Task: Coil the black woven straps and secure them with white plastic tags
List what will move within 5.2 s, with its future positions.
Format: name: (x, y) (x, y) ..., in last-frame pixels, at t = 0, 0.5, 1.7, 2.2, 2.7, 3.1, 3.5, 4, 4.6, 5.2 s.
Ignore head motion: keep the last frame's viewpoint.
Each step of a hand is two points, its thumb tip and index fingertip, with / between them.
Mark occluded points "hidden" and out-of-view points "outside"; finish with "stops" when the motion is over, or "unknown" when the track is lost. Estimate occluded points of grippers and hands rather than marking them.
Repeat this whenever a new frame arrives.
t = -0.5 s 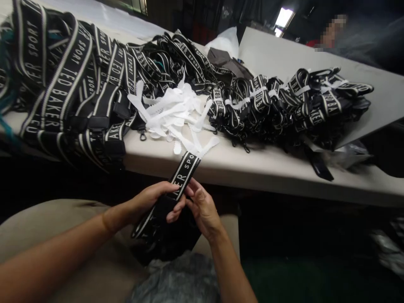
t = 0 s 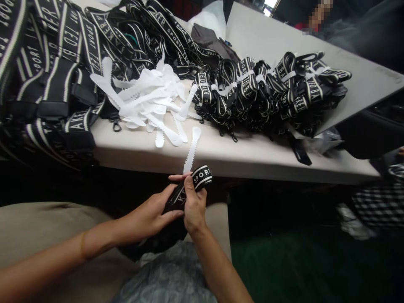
black woven strap with white lettering: (188, 187) (194, 185) (84, 117) (100, 121) (89, 124) (131, 146) (165, 172) (180, 190) (183, 196) (191, 240)
white plastic tag: (192, 151) (188, 152) (195, 107) (182, 105) (185, 107) (181, 160) (155, 160) (174, 184) (177, 192) (192, 225)
left hand: (185, 209)/(186, 184) (180, 190)/(186, 179) (75, 120)/(111, 137) (83, 122)/(113, 137) (73, 123)/(104, 132) (121, 151)/(139, 149) (161, 177)/(171, 169) (176, 193)/(181, 187) (183, 197)/(183, 193) (194, 236)/(197, 232)
right hand: (190, 176)/(182, 179) (187, 176)/(177, 178) (191, 104)/(195, 104) (173, 130)/(176, 131) (179, 132)/(180, 130) (167, 150)/(174, 143) (166, 183)/(164, 184) (180, 200)/(182, 203) (186, 208)/(178, 205) (189, 227)/(190, 229)

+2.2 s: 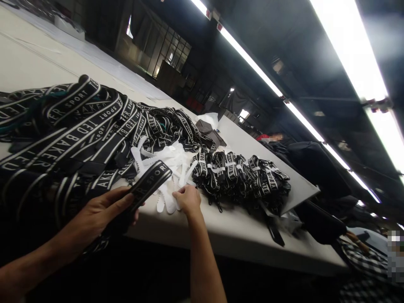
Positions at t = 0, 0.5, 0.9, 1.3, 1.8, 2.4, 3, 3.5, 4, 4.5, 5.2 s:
black woven strap with white lettering: (140, 192) (133, 194) (149, 213) (162, 242) (167, 267) (164, 279) outside outside outside outside outside
white plastic tag: (186, 177) (188, 179) (182, 231) (162, 228) (167, 259) (164, 271) outside outside outside outside outside
left hand: (137, 196)/(137, 203) (133, 197)/(133, 198) (146, 218)/(150, 215) (161, 248)/(166, 238) (165, 271)/(168, 264) (166, 280)/(163, 274) outside outside outside outside outside
right hand: (174, 196)/(176, 196) (179, 198)/(180, 196) (176, 220)/(179, 213) (163, 256)/(158, 257) (168, 282)/(164, 288) (166, 299)/(157, 292) outside outside outside outside outside

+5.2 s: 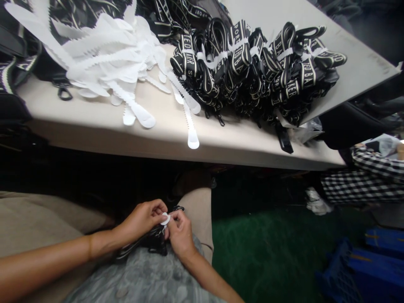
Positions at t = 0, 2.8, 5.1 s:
right hand: (167, 215)/(168, 221) outside unknown

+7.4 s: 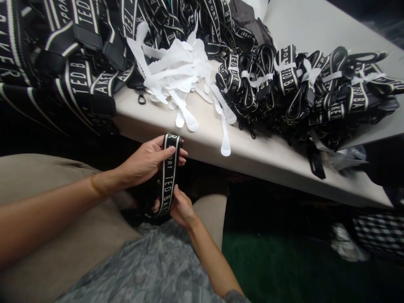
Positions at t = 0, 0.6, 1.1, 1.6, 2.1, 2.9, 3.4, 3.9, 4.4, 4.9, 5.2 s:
black woven strap with white lettering: (168, 175) (161, 164) (133, 164) (128, 169) (127, 172) (129, 160) (154, 155) (189, 193) (192, 184) (181, 182) (187, 182)
left hand: (179, 149)/(182, 143) (162, 134)/(169, 119) (121, 93)/(136, 88) (101, 84)/(123, 91) (120, 101)/(130, 98) (95, 83)/(117, 97) (139, 111)/(150, 121) unknown
right hand: (177, 184)/(159, 190) (176, 184)/(165, 190) (163, 200)/(149, 202) (149, 203)/(132, 211) (137, 215)/(131, 214) (151, 199)/(145, 210) (162, 184)/(161, 185) (203, 180)/(205, 178) (200, 179)/(202, 176) (190, 176)/(190, 169) (194, 173)/(194, 170)

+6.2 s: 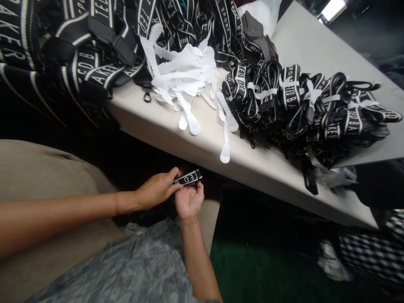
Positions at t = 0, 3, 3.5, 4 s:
white plastic tag: (226, 142) (242, 164) (218, 169) (193, 174)
right hand: (197, 179)/(190, 175) (239, 162)/(238, 165) unknown

